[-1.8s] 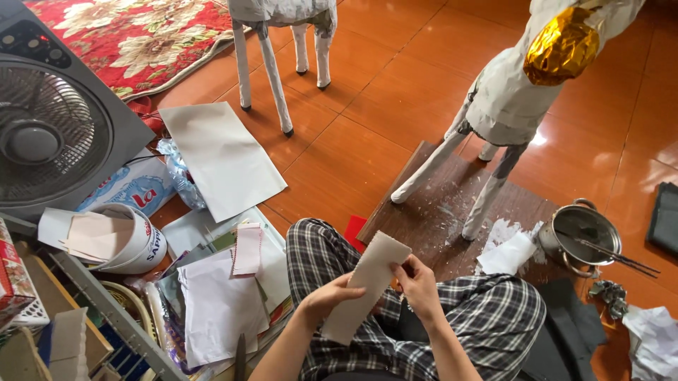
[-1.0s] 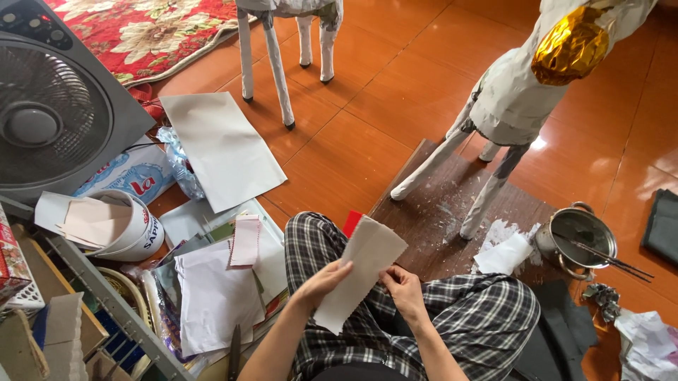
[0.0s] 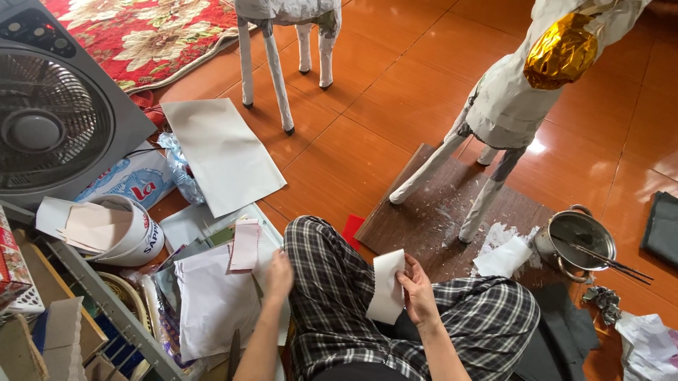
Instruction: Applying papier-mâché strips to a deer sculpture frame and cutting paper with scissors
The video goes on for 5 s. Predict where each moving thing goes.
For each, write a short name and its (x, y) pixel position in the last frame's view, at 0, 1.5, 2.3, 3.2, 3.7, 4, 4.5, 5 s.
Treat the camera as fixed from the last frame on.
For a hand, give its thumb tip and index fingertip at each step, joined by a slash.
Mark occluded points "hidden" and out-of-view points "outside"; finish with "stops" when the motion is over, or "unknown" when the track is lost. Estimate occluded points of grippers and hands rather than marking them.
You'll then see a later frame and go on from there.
long white paper strip: (387, 286) (425, 261) (404, 245) stops
thin glue brush: (606, 260) (606, 260) (598, 257) (595, 257) (584, 250) (558, 250) (544, 252) (528, 256)
left hand: (287, 256)/(280, 253) (407, 284)/(411, 259) (387, 272)/(383, 272) (392, 262)/(383, 258) (391, 259)/(385, 260) (391, 259)/(384, 258) (396, 257)/(390, 257) (400, 263)/(395, 262)
right hand: (398, 273)/(401, 253) (428, 264)/(435, 255) (599, 280)/(601, 276) (589, 287)/(588, 274) (578, 289)/(574, 279) (534, 284)/(538, 278) (527, 272)/(529, 267) (530, 283)/(532, 272)

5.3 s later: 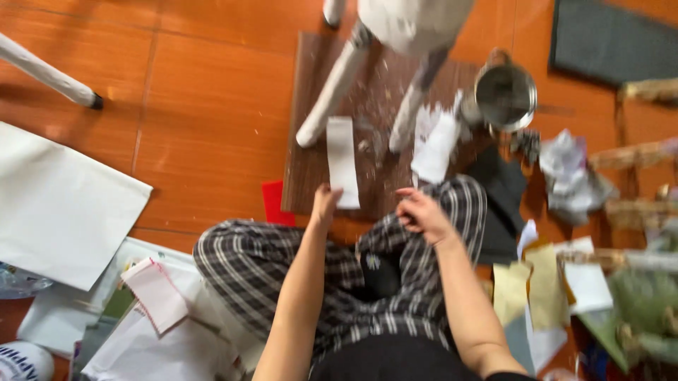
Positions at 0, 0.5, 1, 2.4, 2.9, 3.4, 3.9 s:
long white paper strip: (342, 163) (340, 168) (340, 159) (336, 169) (342, 173) (347, 171) (347, 196)
thin glue brush: (413, 190) (349, 176) (361, 218) (443, 181) (435, 164) (428, 151) (424, 141)
left hand: (345, 187)/(339, 186) (337, 188)/(340, 193) (333, 183)/(334, 185) (330, 189)/(329, 182) (332, 207)/(343, 191) (335, 203)/(339, 185) (324, 225)/(320, 212)
right hand: (404, 196)/(400, 185) (365, 200)/(362, 185) (376, 253)/(368, 243) (421, 181)/(423, 166) (478, 135)/(458, 132) (447, 134)/(448, 127) (408, 138)/(420, 126)

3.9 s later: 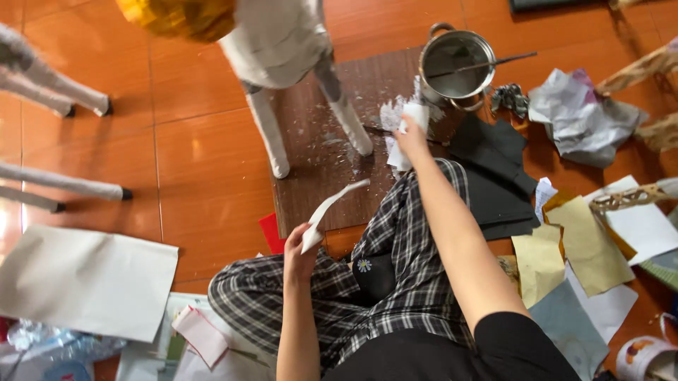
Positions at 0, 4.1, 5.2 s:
long white paper strip: (329, 205) (353, 207) (304, 193)
left hand: (312, 237)/(307, 225) (355, 188)/(352, 191) (313, 363)/(315, 360)
right hand: (394, 132)/(404, 116) (414, 254)/(394, 200) (335, 186)/(323, 181)

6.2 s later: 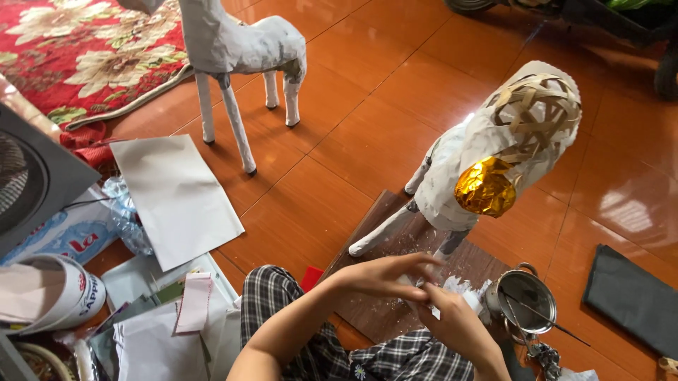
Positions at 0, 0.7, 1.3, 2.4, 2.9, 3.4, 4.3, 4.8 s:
long white paper strip: (422, 288) (410, 285) (439, 250) (451, 249) (506, 212) (551, 79) (510, 85) (512, 86)
left hand: (423, 299)/(444, 268) (351, 281)/(359, 277) (357, 217)/(361, 211) (363, 219)/(368, 214) (393, 180)/(398, 165) (474, 43)/(472, 45) (445, 72)/(434, 83) (443, 107)/(435, 118)
right hand: (418, 309)/(414, 303) (467, 301)/(462, 293) (520, 295)/(531, 287) (535, 286)/(545, 282) (599, 242)/(610, 247) unknown

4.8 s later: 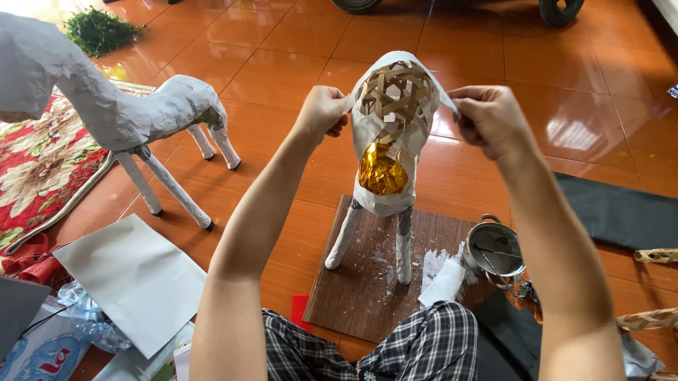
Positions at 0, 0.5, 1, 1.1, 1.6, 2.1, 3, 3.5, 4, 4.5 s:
short white paper strip: (443, 283) (443, 283) (443, 283) (443, 283) (443, 283) (443, 283) (406, 292) (367, 310) (343, 312) (347, 304)
thin glue brush: hidden hidden hidden hidden hidden hidden (482, 267) (495, 262) (479, 281) (430, 289)
left hand: (352, 97)/(350, 109) (363, 98)/(368, 111) (346, 100)/(359, 84) (355, 110)/(370, 93) (358, 114)/(379, 98) (340, 270)/(339, 266) (401, 307)/(385, 282) (359, 323)/(360, 312) (345, 319)/(341, 319) (348, 311)/(350, 312)
right hand: (460, 103)/(453, 98) (439, 113)/(428, 105) (457, 117)/(454, 88) (444, 130)/(445, 99) (456, 153)/(439, 114) (448, 283)/(451, 280) (415, 285)/(414, 282) (495, 284)/(493, 272) (474, 290)/(480, 280) (500, 308)/(489, 299)

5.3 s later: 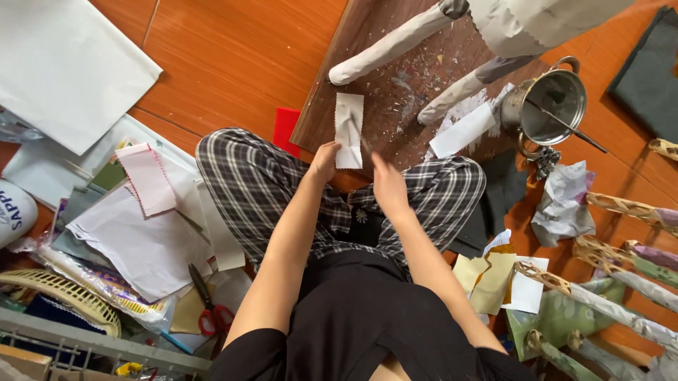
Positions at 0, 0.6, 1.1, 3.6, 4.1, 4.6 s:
short white paper strip: (349, 130) (351, 122) (354, 128) (348, 136) (365, 129) (366, 123)
thin glue brush: (362, 140) (383, 169) (380, 137) (564, 165) stops
left hand: (343, 140)/(345, 138) (342, 132)/(341, 131) (346, 137)/(346, 138) (334, 138)/(339, 128) (345, 142)/(370, 135) (347, 131)/(372, 124)
right hand: (376, 169)/(372, 152) (394, 201)/(390, 186) (386, 157)/(380, 136) unknown

